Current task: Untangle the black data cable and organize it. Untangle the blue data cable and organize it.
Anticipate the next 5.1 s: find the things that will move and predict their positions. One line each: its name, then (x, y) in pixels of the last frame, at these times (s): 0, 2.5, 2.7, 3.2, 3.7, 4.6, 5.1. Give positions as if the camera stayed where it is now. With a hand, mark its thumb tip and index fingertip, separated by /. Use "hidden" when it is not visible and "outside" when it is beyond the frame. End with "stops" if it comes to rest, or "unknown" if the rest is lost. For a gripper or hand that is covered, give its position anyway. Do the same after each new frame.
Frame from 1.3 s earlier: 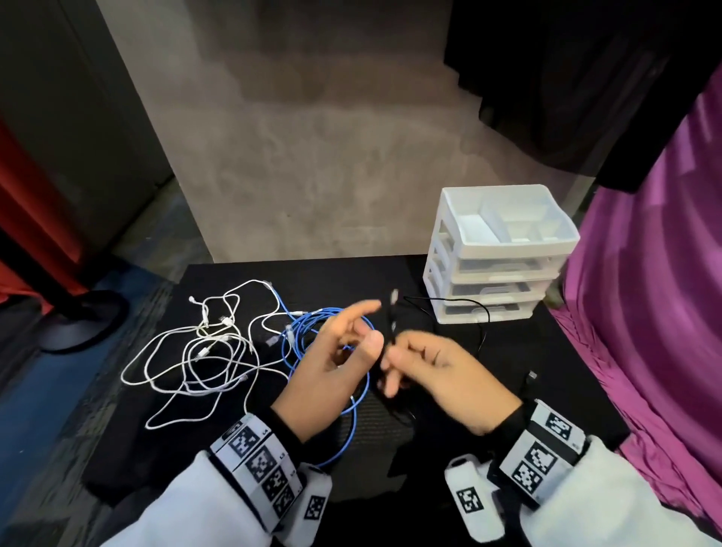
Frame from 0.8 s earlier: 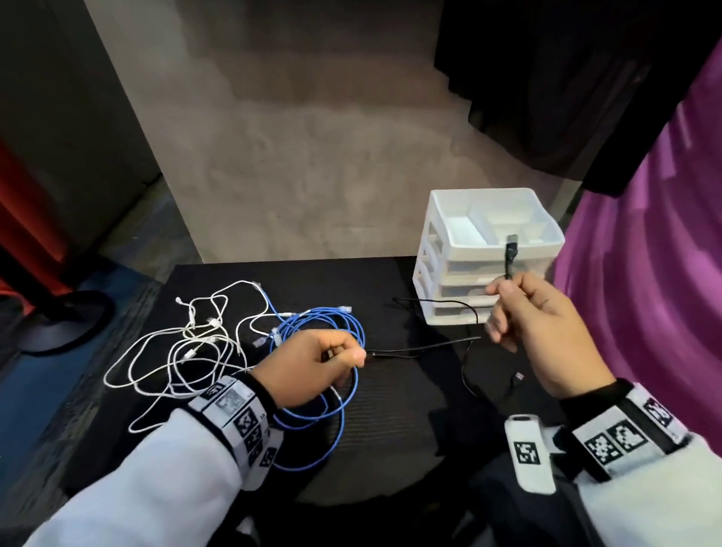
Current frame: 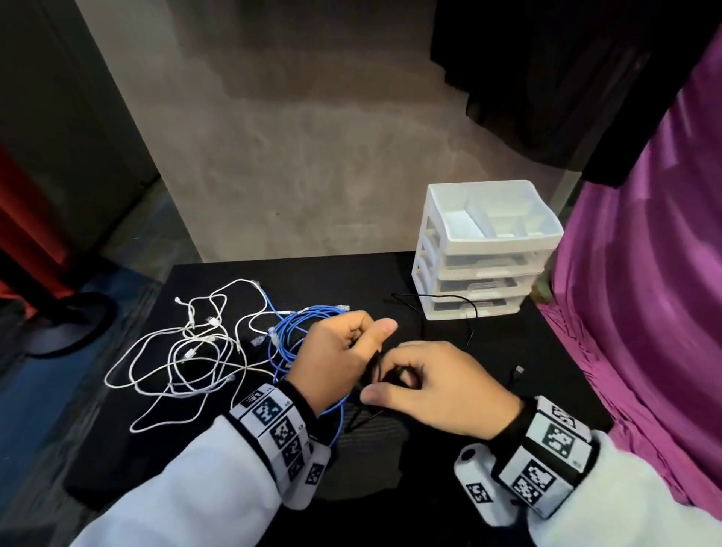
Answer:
black USB cable: (378, 372) hidden hidden hidden (602, 253) (478, 348) (468, 363)
blue network cable: (307, 344) hidden hidden hidden (358, 372) (354, 373) (341, 390)
coiled blue network cable: (307, 329) hidden hidden hidden (357, 349) (349, 347) (343, 361)

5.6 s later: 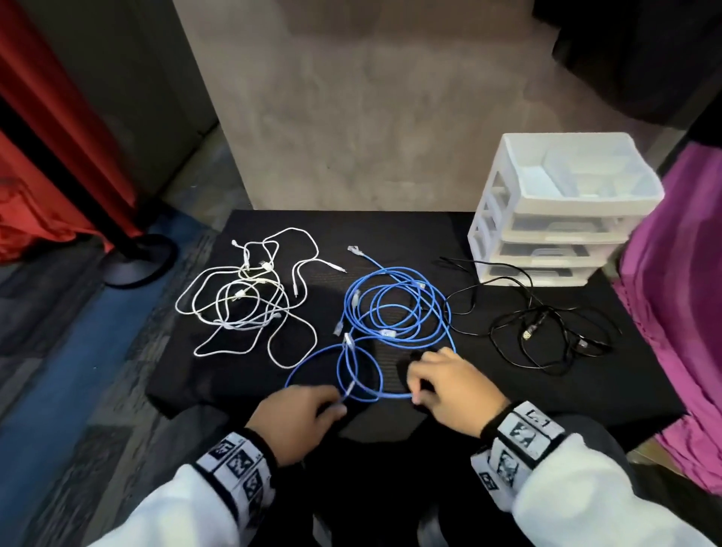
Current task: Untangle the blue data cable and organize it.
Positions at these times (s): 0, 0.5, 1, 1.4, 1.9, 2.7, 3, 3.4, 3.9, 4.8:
blue network cable: (363, 367) (357, 347) (375, 359) (379, 364) (388, 363) (333, 299) (388, 309) (235, 221) (384, 350) (330, 333)
left hand: (345, 406)/(334, 403) (261, 298)/(285, 309) (342, 342)/(348, 350) (410, 399)/(401, 394) (401, 389)/(387, 392) (338, 277)/(336, 299) (377, 301)/(410, 315) (162, 195)/(178, 222) (355, 294)/(369, 322) (267, 265)/(290, 305)
right hand: (420, 397)/(418, 392) (453, 342)/(459, 342) (452, 331)/(451, 337) (469, 316)/(464, 325) (463, 335)/(447, 323) (442, 315)/(444, 330) (390, 348)/(395, 354) (435, 349)/(445, 365) (423, 316)/(420, 341) (483, 304)/(466, 309)

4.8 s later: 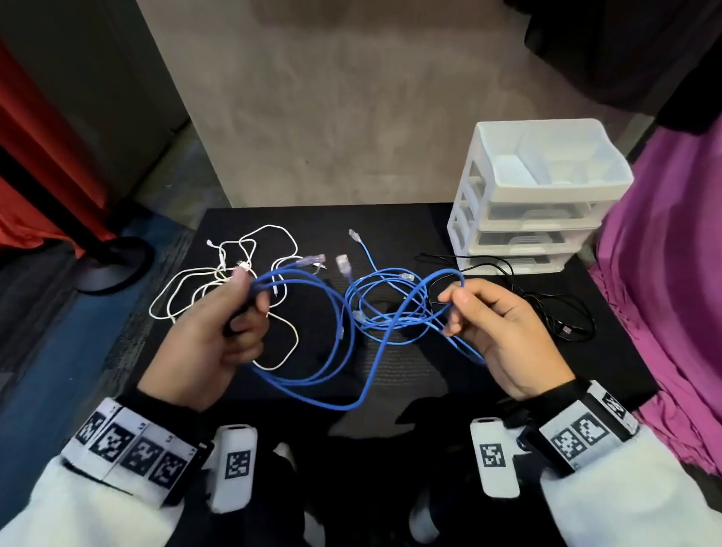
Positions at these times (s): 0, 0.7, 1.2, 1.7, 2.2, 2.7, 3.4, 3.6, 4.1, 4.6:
blue network cable: (302, 333) (409, 352) (404, 350) (394, 308) (218, 255) (330, 207) (330, 246) stops
blue network cable: (400, 307) (400, 307) (400, 307) (408, 309) (413, 310) (422, 316) (402, 310) (369, 209) (325, 230) (275, 172)
left hand: (235, 265)/(261, 306) (394, 307)/(401, 330) (388, 300)/(393, 297) (352, 255)/(361, 266) (191, 219)/(208, 230) (284, 180)/(308, 187) (386, 321)/(393, 339) (239, 215)/(238, 236) (228, 226)/(238, 238) (122, 117)/(153, 138)
right hand: (458, 295)/(443, 301) (427, 317)/(402, 316) (431, 307)/(413, 276) (433, 308)/(419, 308) (443, 301)/(446, 309) (381, 371)/(392, 355) (405, 320)/(422, 329) (457, 301)/(474, 316) (414, 319)/(419, 322) (372, 343)/(372, 362)

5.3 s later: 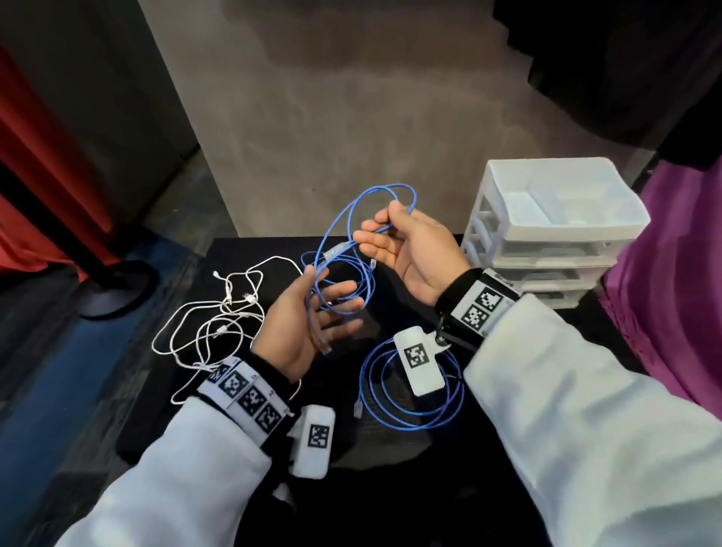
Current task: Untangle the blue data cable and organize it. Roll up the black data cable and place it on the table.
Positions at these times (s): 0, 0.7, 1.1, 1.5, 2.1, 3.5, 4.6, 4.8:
blue network cable: (355, 231) (364, 284) (371, 292) stops
coiled blue network cable: (411, 383) (411, 383) (411, 384) (408, 411) (388, 404) (362, 274) stops
bunch of white cables: (220, 325) (220, 325) (220, 325) (220, 325) (220, 325) (236, 339) (254, 366) (246, 358)
left hand: (315, 267)/(334, 273) (325, 285)/(310, 277) (387, 403)/(391, 382) (385, 422)/(379, 382) (364, 423)/(363, 388) (284, 362)/(249, 320) (276, 384)/(256, 382) (259, 363)/(244, 365)
right hand: (393, 204)/(380, 219) (416, 274)/(416, 274) (427, 428)/(428, 410) (433, 377)/(437, 384) (418, 439)/(418, 429) (457, 396)/(450, 387) (453, 412)/(450, 402) (454, 411)/(450, 402)

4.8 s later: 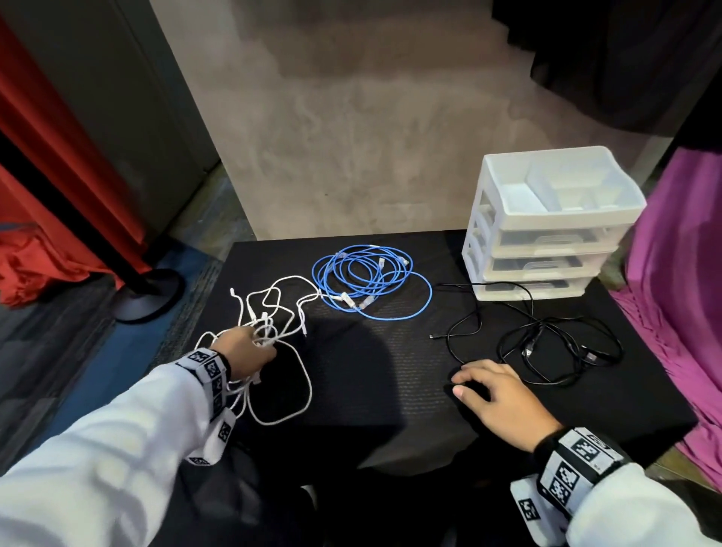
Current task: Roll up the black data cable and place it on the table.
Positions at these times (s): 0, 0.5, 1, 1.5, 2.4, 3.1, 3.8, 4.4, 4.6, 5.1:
black USB cable: (558, 350) (558, 350) (558, 350) (558, 350) (558, 350) (556, 349) (478, 323) (397, 438) (387, 441) (404, 398)
bunch of white cables: (259, 344) (250, 288) (288, 194) (409, 295) (411, 340) stops
left hand: (273, 351)/(260, 353) (234, 259)/(232, 258) (269, 168)/(264, 157) (409, 302)/(406, 284) (335, 404)/(330, 392) (361, 367)/(364, 361) (433, 323)/(452, 340) (296, 369)/(249, 338) (363, 425)/(391, 426) (287, 374)/(305, 409)
right hand: (457, 394)/(453, 387) (463, 381)/(459, 377) (465, 377)/(463, 375) (470, 381)/(467, 380) (435, 396)/(434, 395) (535, 344)/(541, 338) (488, 322)/(454, 311) (410, 442)/(403, 473) (408, 437)/(406, 471) (443, 395)/(440, 417)

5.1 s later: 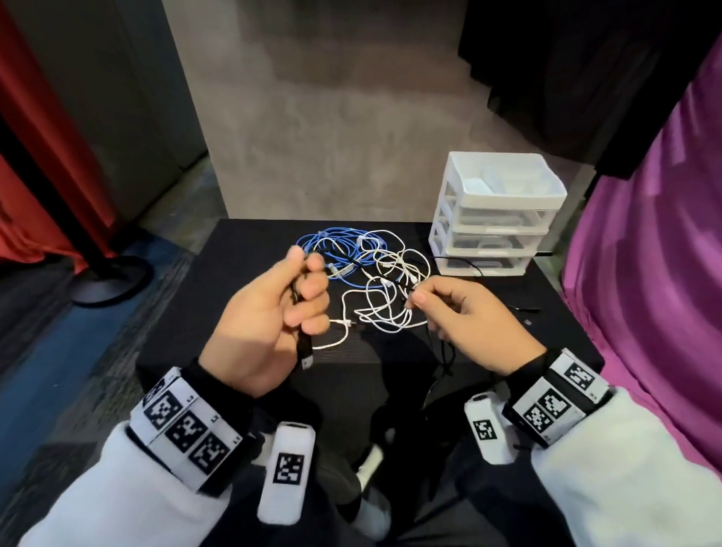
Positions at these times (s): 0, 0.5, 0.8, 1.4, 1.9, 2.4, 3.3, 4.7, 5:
black USB cable: (389, 276) (368, 342) (360, 330) (375, 322) (376, 337) (348, 336) (359, 314) (335, 325) (333, 332)
left hand: (305, 248)/(319, 267) (338, 285)/(352, 312) (360, 323)/(378, 345) (354, 332)/(371, 333) (369, 326)/(366, 349) (340, 337)/(338, 335) (347, 314)/(355, 337) (253, 268)/(262, 276) (291, 290)/(298, 286)
right hand: (415, 295)/(412, 313) (366, 352)/(359, 361) (378, 327)/(378, 320) (388, 321)/(396, 325) (382, 327)/(386, 332) (366, 339)/(360, 333) (389, 301)/(389, 310) (364, 388)/(373, 404) (364, 383)/(364, 411)

